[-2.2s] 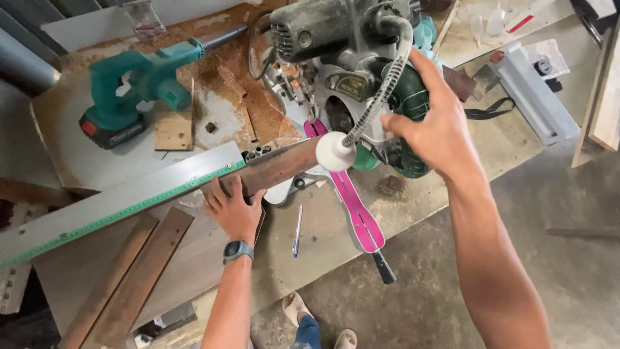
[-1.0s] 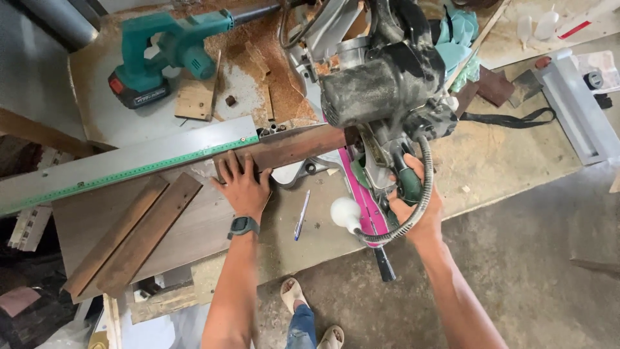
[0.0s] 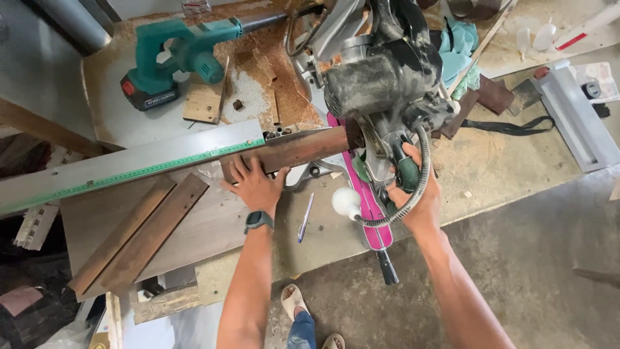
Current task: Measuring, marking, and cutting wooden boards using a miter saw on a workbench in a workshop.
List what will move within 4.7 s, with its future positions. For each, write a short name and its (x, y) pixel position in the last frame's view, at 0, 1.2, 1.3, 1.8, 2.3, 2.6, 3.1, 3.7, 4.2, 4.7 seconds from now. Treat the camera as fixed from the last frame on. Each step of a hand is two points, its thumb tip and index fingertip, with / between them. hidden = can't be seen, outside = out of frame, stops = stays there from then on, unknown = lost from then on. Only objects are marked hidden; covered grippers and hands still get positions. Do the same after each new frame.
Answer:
miter saw with green handle: (387, 102) (395, 110) (393, 110) (391, 113) (391, 116) (393, 119) (389, 105) (391, 84) (397, 60) (394, 61)
left hand: (286, 166)/(255, 150) (286, 165)/(253, 151) (286, 164)/(254, 151) (286, 165)/(254, 149) (287, 167)/(255, 151) (289, 166)/(256, 151) (287, 165)/(254, 151) (288, 165)/(256, 150) (259, 178)/(245, 153) (260, 185)/(251, 150)
right hand: (395, 189)/(410, 146) (405, 198)/(418, 153) (404, 197)/(417, 155) (400, 195)/(412, 159) (397, 195)/(411, 160) (389, 193)/(403, 169) (388, 180)/(405, 151) (377, 166)/(400, 137) (419, 118)/(413, 46) (425, 112)/(418, 39)

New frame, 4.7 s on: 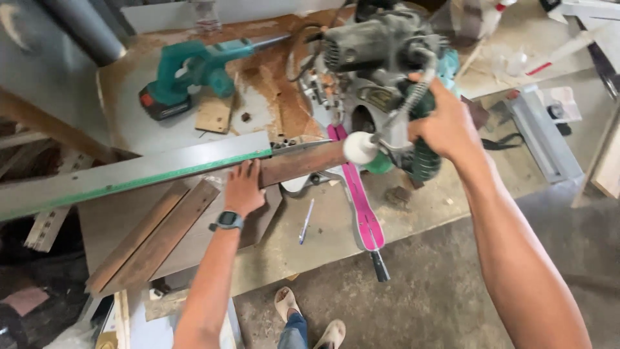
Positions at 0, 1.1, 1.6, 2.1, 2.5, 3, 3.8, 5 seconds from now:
dark brown wooden board: (294, 163) hidden hidden (314, 273) (314, 221) (301, 180) (294, 161) (295, 160)
right hand: (416, 135)/(411, 77) (396, 153)/(387, 149) (379, 148)/(380, 146) (397, 298)/(380, 269) (356, 250)/(365, 244) (359, 192)/(348, 188) (307, 168)/(322, 164) (335, 161)/(356, 155)

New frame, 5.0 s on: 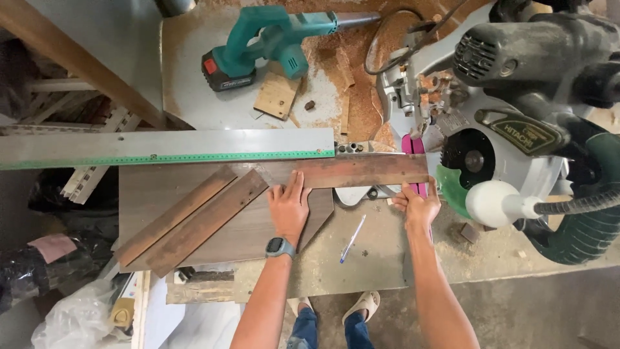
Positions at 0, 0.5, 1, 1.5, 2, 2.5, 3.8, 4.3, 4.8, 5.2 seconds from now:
left hand: (311, 186)/(300, 171) (309, 186)/(299, 171) (316, 189)/(305, 163) (312, 179)/(301, 181) (312, 198)/(303, 182) (308, 184)/(300, 170) (309, 185)/(309, 172) (333, 187)/(313, 163) stops
right hand: (407, 183)/(431, 180) (406, 184)/(430, 179) (408, 185)/(429, 179) (429, 198)/(440, 198) (399, 185)/(425, 173) (409, 182)/(426, 175) (416, 182)/(427, 174) (415, 180)/(422, 181) (415, 181)/(425, 180) (460, 216)/(462, 215)

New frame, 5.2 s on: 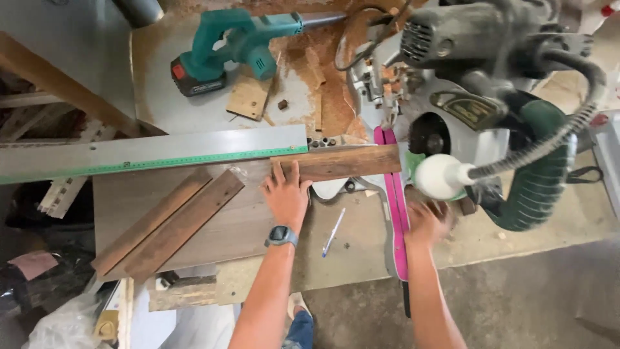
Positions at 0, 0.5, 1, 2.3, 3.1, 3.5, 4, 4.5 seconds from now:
left hand: (311, 180)/(293, 161) (309, 180)/(295, 159) (309, 178)/(299, 158) (307, 178)/(299, 160) (309, 179)/(297, 160) (309, 181)/(298, 164) (309, 180)/(297, 162) (326, 180)/(295, 156)
right hand: (436, 202)/(439, 201) (501, 164)/(579, 106) (498, 172)/(535, 104) (506, 177)/(523, 104) (465, 193)/(478, 183) (386, 177)/(403, 160) (388, 179)/(403, 161) (388, 173)/(398, 160)

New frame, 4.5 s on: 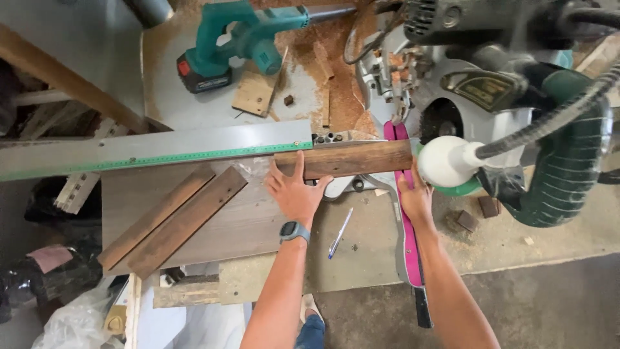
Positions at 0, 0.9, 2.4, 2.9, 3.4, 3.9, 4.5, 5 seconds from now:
miter saw with green handle: (494, 87) (494, 87) (467, 141) (462, 142) (453, 143) (450, 126) (483, 100) (496, 83)
dark brown wooden board: (344, 160) (342, 160) (344, 161) (343, 161) (340, 160) (340, 161) (331, 161) (331, 161)
left hand: (332, 178)/(300, 152) (341, 176)/(298, 151) (339, 174)/(299, 153) (338, 174)/(298, 152) (341, 174)/(299, 152) (342, 173)/(299, 152) (298, 181)/(288, 158) (294, 188)/(286, 160)
right hand: (400, 170)/(411, 157) (579, 258)/(569, 221) (470, 247)/(499, 207) (459, 241)/(486, 208) (450, 233)/(479, 207) (445, 212)/(473, 184) (483, 160)/(530, 114) (557, 163)/(576, 53)

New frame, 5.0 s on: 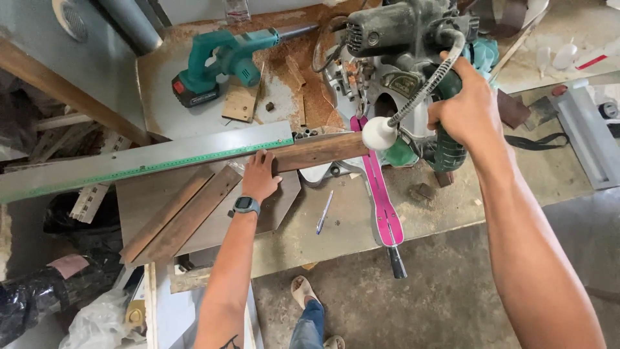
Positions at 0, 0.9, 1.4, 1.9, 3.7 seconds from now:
dark brown wooden board: (310, 152) (267, 176) (245, 204) (244, 238) (474, 221)
narrow brown wooden board: (167, 213) (167, 213) (167, 213) (167, 213) (350, 261)
reddish brown wooden board with holes: (194, 215) (194, 215) (194, 215) (194, 215) (341, 277)
left hand: (280, 178)/(272, 155) (222, 191)/(225, 193) (211, 253)/(209, 254) (216, 297)/(227, 286) (356, 279)/(343, 241)
right hand: (441, 124)/(446, 56) (436, 126)/(442, 71) (433, 118)/(485, 70) (249, 315)/(264, 264) (469, 250)/(463, 249)

